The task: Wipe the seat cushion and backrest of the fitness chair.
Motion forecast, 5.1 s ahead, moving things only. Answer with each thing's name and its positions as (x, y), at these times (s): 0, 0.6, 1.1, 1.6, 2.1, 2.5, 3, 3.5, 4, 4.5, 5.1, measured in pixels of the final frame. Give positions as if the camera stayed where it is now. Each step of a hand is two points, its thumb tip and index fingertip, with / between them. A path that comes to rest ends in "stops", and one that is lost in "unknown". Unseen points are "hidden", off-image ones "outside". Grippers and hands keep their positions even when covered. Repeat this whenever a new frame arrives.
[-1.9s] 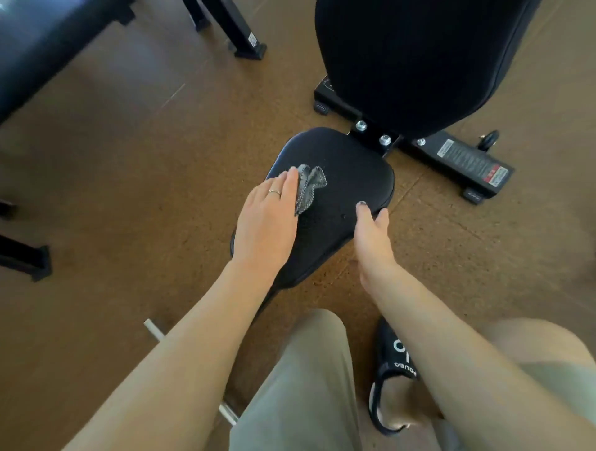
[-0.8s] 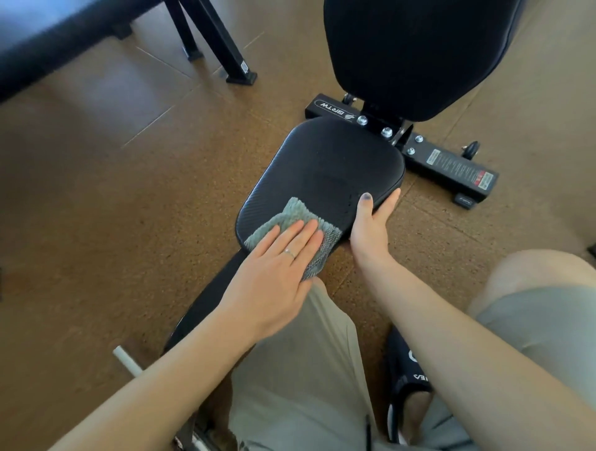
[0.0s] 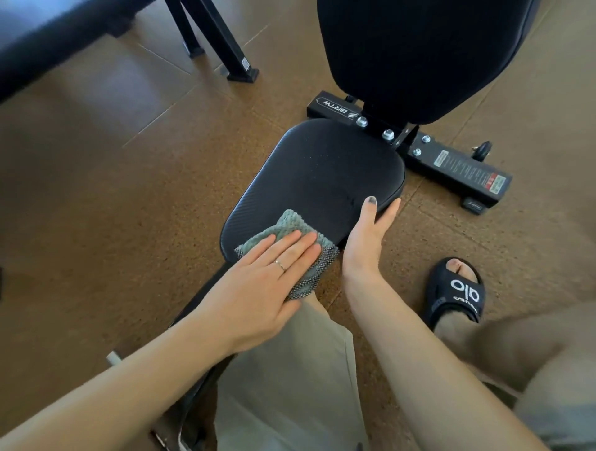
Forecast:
gray-green cleaning cloth: (290, 249) (295, 222) (299, 223) (283, 167) (264, 187) (245, 217) (253, 204) (238, 228) (264, 247) (257, 259) (270, 253)
left hand: (302, 291)/(313, 243) (312, 245)/(321, 216) (313, 249)/(329, 224) (284, 173)/(292, 155) (258, 190)/(262, 168) (238, 220)/(246, 196) (243, 207)/(251, 186) (237, 243)/(245, 214) (269, 284)/(287, 251) (254, 294)/(276, 261) (273, 276)/(295, 255)
right hand: (372, 201)/(398, 201) (391, 181)/(408, 185) (391, 184)/(406, 183) stops

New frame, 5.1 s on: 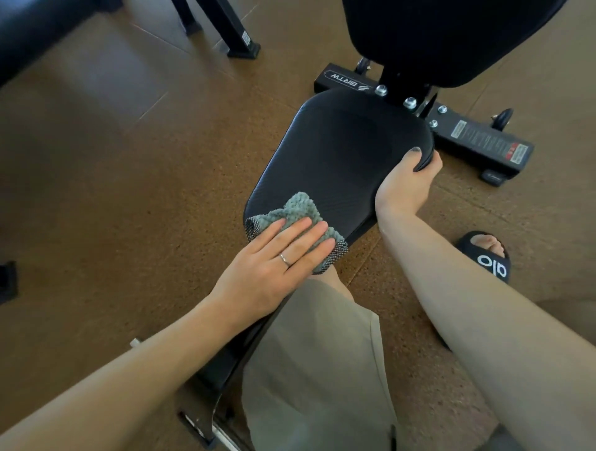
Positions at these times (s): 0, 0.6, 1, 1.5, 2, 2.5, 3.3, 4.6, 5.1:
gray-green cleaning cloth: (297, 232) (331, 211) (350, 196) (374, 172) (376, 169) (394, 152) (380, 150) (360, 101) (412, 155)
left hand: (301, 255)/(323, 233) (337, 242)/(353, 202) (346, 231)/(366, 185) (379, 208)/(392, 162) (378, 207)/(393, 159) (400, 187)/(414, 140) (286, 143)/(282, 154) stops
right hand: (420, 154)/(432, 151) (432, 145)/(400, 154) (429, 148)/(399, 160) (449, 142)/(416, 151) (447, 117)/(426, 122) (452, 127)/(421, 129) (364, 160)/(362, 132) (368, 89)/(370, 95) (401, 167)/(435, 145)

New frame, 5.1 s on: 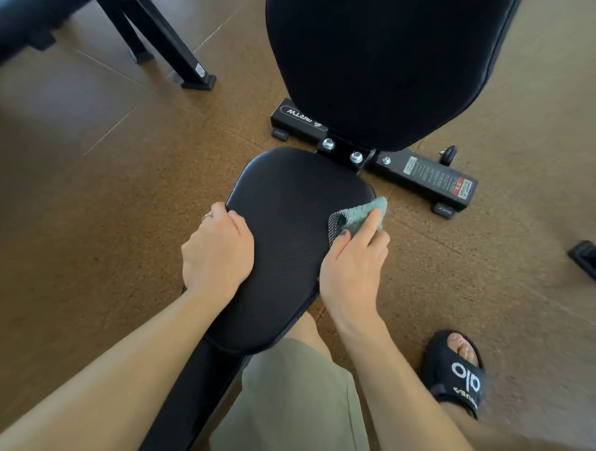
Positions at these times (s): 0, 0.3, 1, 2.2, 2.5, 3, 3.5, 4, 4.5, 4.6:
gray-green cleaning cloth: (357, 220) (358, 184) (288, 260) (231, 271) (203, 286) (261, 276) (326, 230) (345, 202) (352, 101) (376, 69)
left hand: (228, 212)/(224, 222) (232, 210)/(227, 219) (228, 211)/(224, 219) (160, 271)/(200, 255) (151, 279)/(192, 261) (177, 272)/(208, 261) (199, 259)/(183, 239) (345, 172)/(344, 167) (358, 36)/(346, 34) outside
right hand: (346, 233)/(378, 210) (367, 185)/(374, 176) (274, 283)/(277, 242) (235, 287)/(218, 257) (195, 320)/(191, 293) (249, 303)/(245, 261) (320, 234)/(320, 207) (368, 174)/(323, 168) outside outside

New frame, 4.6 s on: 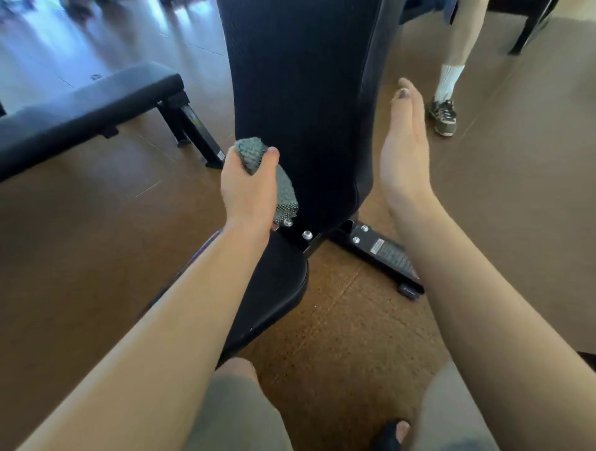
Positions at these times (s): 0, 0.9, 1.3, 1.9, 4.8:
gray-green cleaning cloth: (268, 182) (341, 103) (316, 50) outside (242, 59)
left hand: (272, 146)/(267, 148) (345, 86)/(328, 88) unknown
right hand: (401, 97)/(390, 89) (386, 91)/(369, 113) unknown

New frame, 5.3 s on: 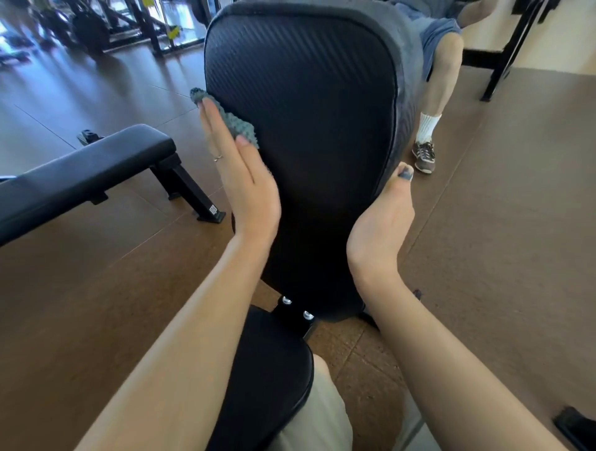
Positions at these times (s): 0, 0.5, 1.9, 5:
gray-green cleaning cloth: (223, 125) (263, 125) (297, 213) hidden
left hand: (236, 139)/(205, 113) (283, 149)/(259, 112) (312, 228)/(308, 193) unknown
right hand: (399, 169)/(367, 175) (399, 173)/(363, 169) (393, 202)/(368, 231) unknown

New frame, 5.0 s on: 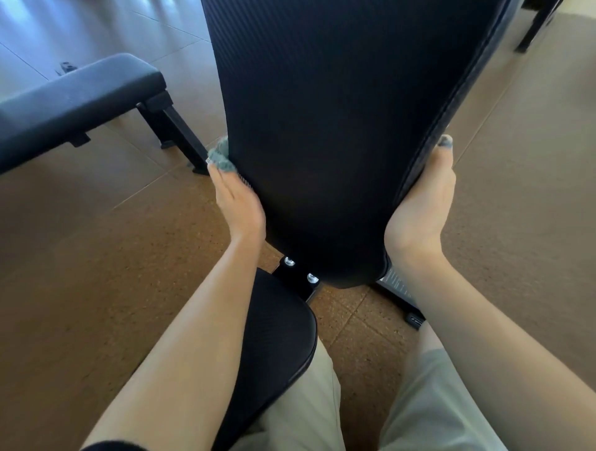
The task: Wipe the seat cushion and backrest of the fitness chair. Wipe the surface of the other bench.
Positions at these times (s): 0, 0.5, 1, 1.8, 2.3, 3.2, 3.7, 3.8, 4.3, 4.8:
gray-green cleaning cloth: hidden hidden (354, 281) (401, 161) (374, 257) (333, 273) hidden hidden hidden hidden

